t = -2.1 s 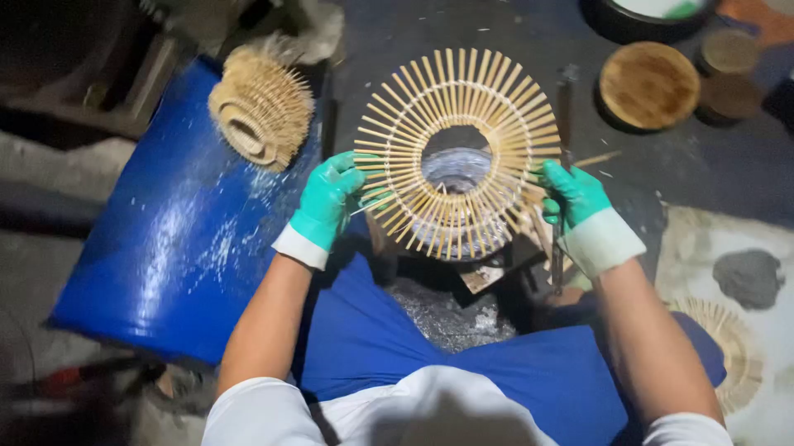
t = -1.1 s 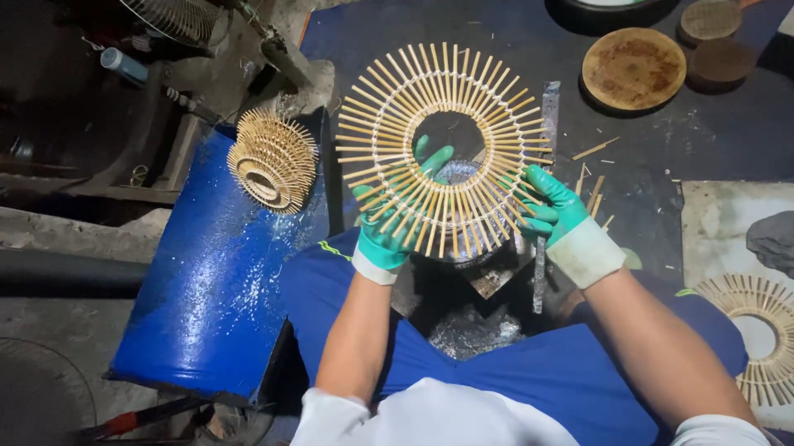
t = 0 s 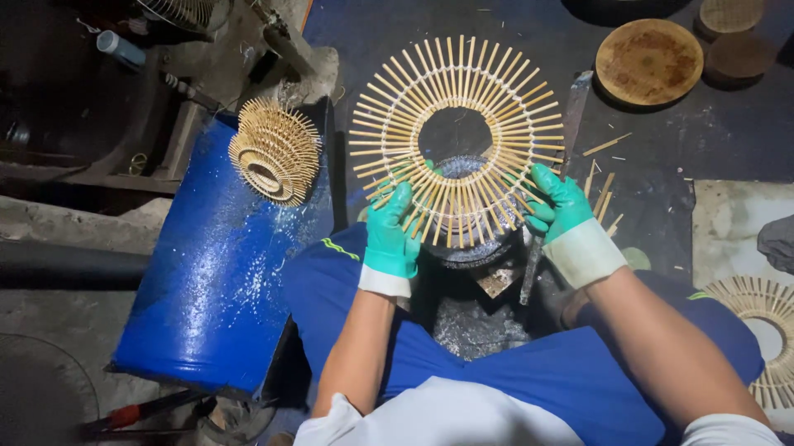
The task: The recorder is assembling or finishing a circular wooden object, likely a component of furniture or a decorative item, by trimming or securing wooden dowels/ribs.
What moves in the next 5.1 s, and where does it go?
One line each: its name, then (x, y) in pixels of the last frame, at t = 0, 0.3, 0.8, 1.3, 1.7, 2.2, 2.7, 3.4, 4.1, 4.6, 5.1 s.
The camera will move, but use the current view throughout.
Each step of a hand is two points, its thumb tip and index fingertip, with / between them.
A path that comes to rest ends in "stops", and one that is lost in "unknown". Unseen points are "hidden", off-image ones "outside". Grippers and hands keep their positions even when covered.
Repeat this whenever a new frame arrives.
woven bamboo ring with radial spokes: (455, 141) (449, 132) (464, 186) (461, 196) (456, 194) (462, 196) (461, 196) (468, 197) (467, 202) (467, 207) (464, 213)
long flat metal blade: (558, 180) (568, 171) (557, 177) (541, 178) (537, 182) (539, 187) (529, 185) (542, 185) (545, 176) hidden hidden
small metal disc with bar handle: (451, 184) (451, 184) (451, 184) (451, 184) (451, 184) (457, 186) (458, 182) (466, 187) (462, 188) (459, 198) (453, 201)
left hand: (406, 186)/(411, 167) (401, 187)/(394, 166) (444, 265)/(464, 220) (413, 216)/(391, 194) (427, 205)/(418, 182) (470, 220)/(463, 185) (469, 209)/(464, 174) (471, 220)/(465, 185) (461, 207)/(458, 187) (430, 212)/(433, 199) (459, 240)/(440, 213)
right hand: (539, 171)/(533, 174) (552, 166)/(544, 174) (531, 182)/(537, 184) (518, 186)/(525, 186) (515, 187)/(522, 188) (516, 193)/(519, 194) (508, 200)/(526, 194) (517, 186)/(530, 188) (520, 186)/(540, 184) (546, 215)/(548, 210) (455, 181)/(477, 182)

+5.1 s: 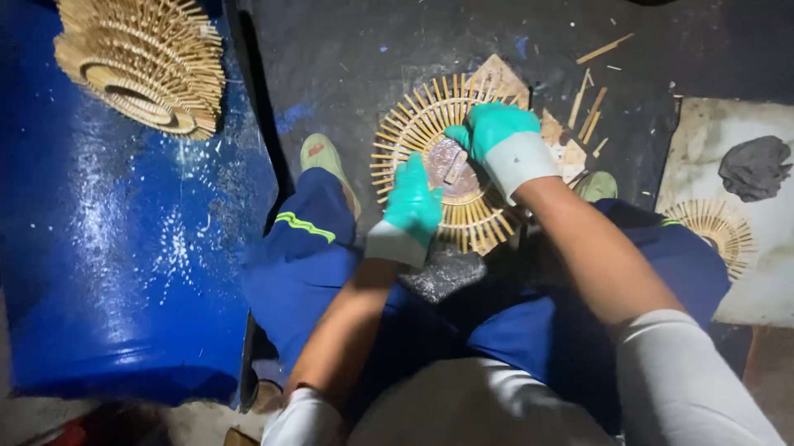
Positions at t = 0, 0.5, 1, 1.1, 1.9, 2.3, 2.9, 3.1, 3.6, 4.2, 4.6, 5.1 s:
left hand: (439, 190)/(415, 155) (440, 189)/(412, 161) (422, 148)/(412, 122) (441, 155)/(425, 123) (432, 155)/(425, 129) (398, 140)/(405, 124) (423, 146)/(427, 124) (422, 151)/(425, 128) (419, 188)/(409, 136) (431, 149)/(417, 139) (428, 139)/(431, 127) (454, 173)/(436, 135)
right hand: (449, 130)/(475, 129) (446, 128)/(468, 122) (524, 115)/(536, 129) (475, 130)/(498, 137) (459, 126)/(481, 132) (513, 95)/(528, 123) (464, 128)/(486, 144) (467, 126)/(488, 140) (511, 105)/(528, 120) (460, 126)/(485, 139) (461, 122)/(481, 136) (501, 121)/(515, 131)

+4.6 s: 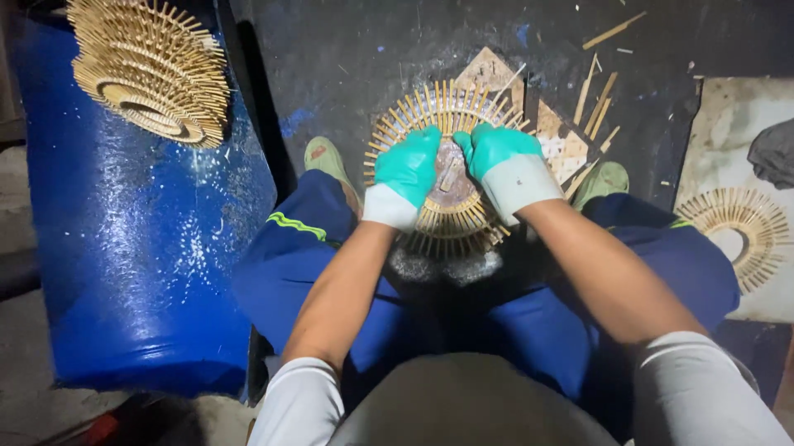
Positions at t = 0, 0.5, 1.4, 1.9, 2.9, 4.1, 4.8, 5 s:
woven bamboo ring with radial spokes: (448, 170) (444, 169) (455, 173) (456, 178) (457, 171) (472, 161) (439, 169) (440, 171)
left hand: (428, 154)/(432, 141) (455, 188)/(435, 150) (463, 201)/(454, 160) (460, 203)/(455, 160) (452, 204)/(463, 168) (401, 214)/(417, 184) (375, 165)/(370, 148) (378, 168)/(371, 150)
right hand: (459, 138)/(481, 150) (496, 138)/(513, 146) (565, 147)/(573, 157) (523, 201)/(543, 183) (519, 211)/(531, 212) (614, 212)/(625, 183) (492, 159)/(508, 154) (493, 160)/(507, 157)

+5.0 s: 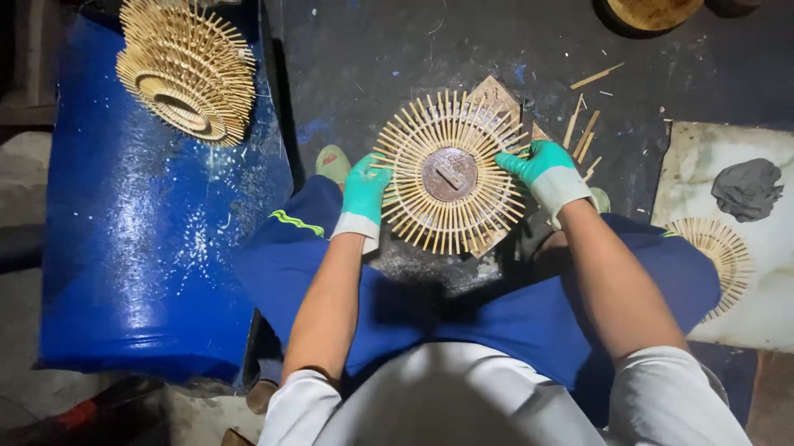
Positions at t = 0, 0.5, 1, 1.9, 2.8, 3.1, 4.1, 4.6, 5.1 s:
woven bamboo ring with radial spokes: (449, 173) (446, 172) (438, 190) (453, 179) (455, 176) (453, 174) (462, 178) (450, 165) (452, 169)
small metal disc with bar handle: (449, 175) (443, 175) (436, 188) (449, 178) (449, 175) (446, 172) (454, 175) (444, 162) hidden
round metal turntable: (450, 178) (450, 178) (437, 189) (449, 178) (447, 175) (445, 173) (449, 174) stops
left hand: (390, 171)/(384, 155) (446, 195)/(460, 144) (452, 213)/(445, 157) (461, 202)/(469, 150) (462, 210)/(473, 159) (462, 191)/(446, 152) (462, 189)/(461, 174) (452, 177)/(450, 168) (444, 184)/(440, 160)
right hand: (499, 161)/(512, 160) (493, 160)/(520, 154) (496, 170)/(525, 165) (504, 185)/(502, 172) (531, 191)/(562, 191) (589, 161)/(613, 165) (585, 164)/(604, 157) (597, 176)/(615, 173) (584, 175)/(602, 151)

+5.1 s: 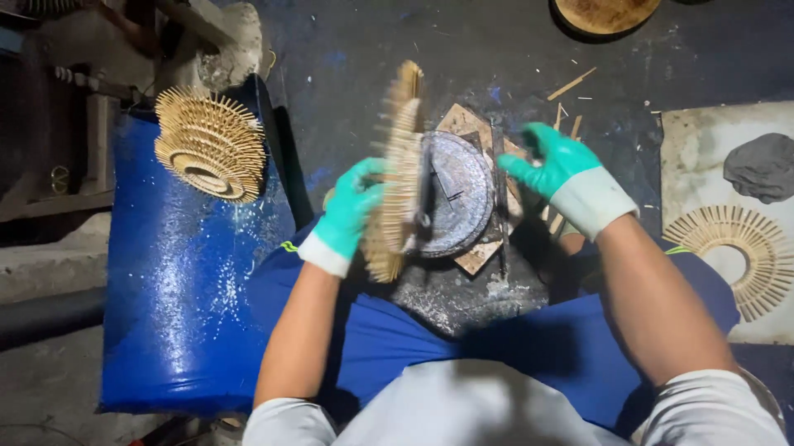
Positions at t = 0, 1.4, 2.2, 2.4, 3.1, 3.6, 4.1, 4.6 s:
woven bamboo ring with radial spokes: (397, 173) (412, 189) (411, 188) (401, 172) (423, 194) (422, 175) (411, 179) (412, 178)
small metal disc with bar handle: hidden (413, 192) (410, 190) (399, 175) (422, 196) (420, 177) stops
left hand: (394, 188)/(392, 169) (403, 143)/(395, 145) (395, 141)/(386, 140) (338, 128)/(334, 133) (404, 146)/(394, 140) (417, 184)/(381, 143) (413, 173)/(376, 140) (406, 179)/(377, 146)
right hand: (507, 159)/(526, 137) (409, 145)/(427, 139) (423, 135)/(440, 140) (458, 108)/(476, 115) (419, 135)/(439, 137) (487, 97)/(507, 103) (408, 134)/(430, 132) (418, 111)/(440, 112)

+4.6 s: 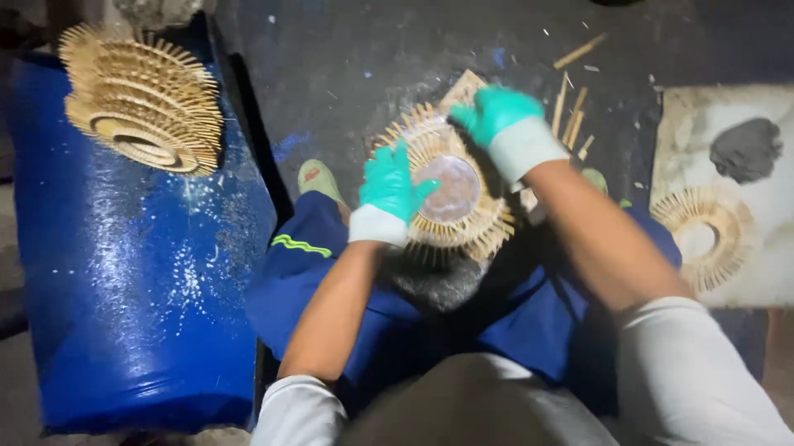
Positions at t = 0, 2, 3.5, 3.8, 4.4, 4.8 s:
woven bamboo ring with radial spokes: (440, 186) (449, 201) (449, 201) (449, 201) (439, 198) (435, 192)
small metal disc with bar handle: (447, 188) (450, 203) (450, 203) (450, 203) (446, 204) (437, 195)
left hand: (433, 186)/(398, 142) (302, 282)/(262, 263) (354, 268)/(299, 226) (395, 206)/(344, 155) (457, 199)/(398, 146) (438, 202)/(385, 153)
right hand: (458, 108)/(480, 109) (705, 141)/(702, 146) (676, 117)/(682, 130) (603, 144)/(613, 154) (450, 145)/(476, 146) (472, 105)/(494, 117)

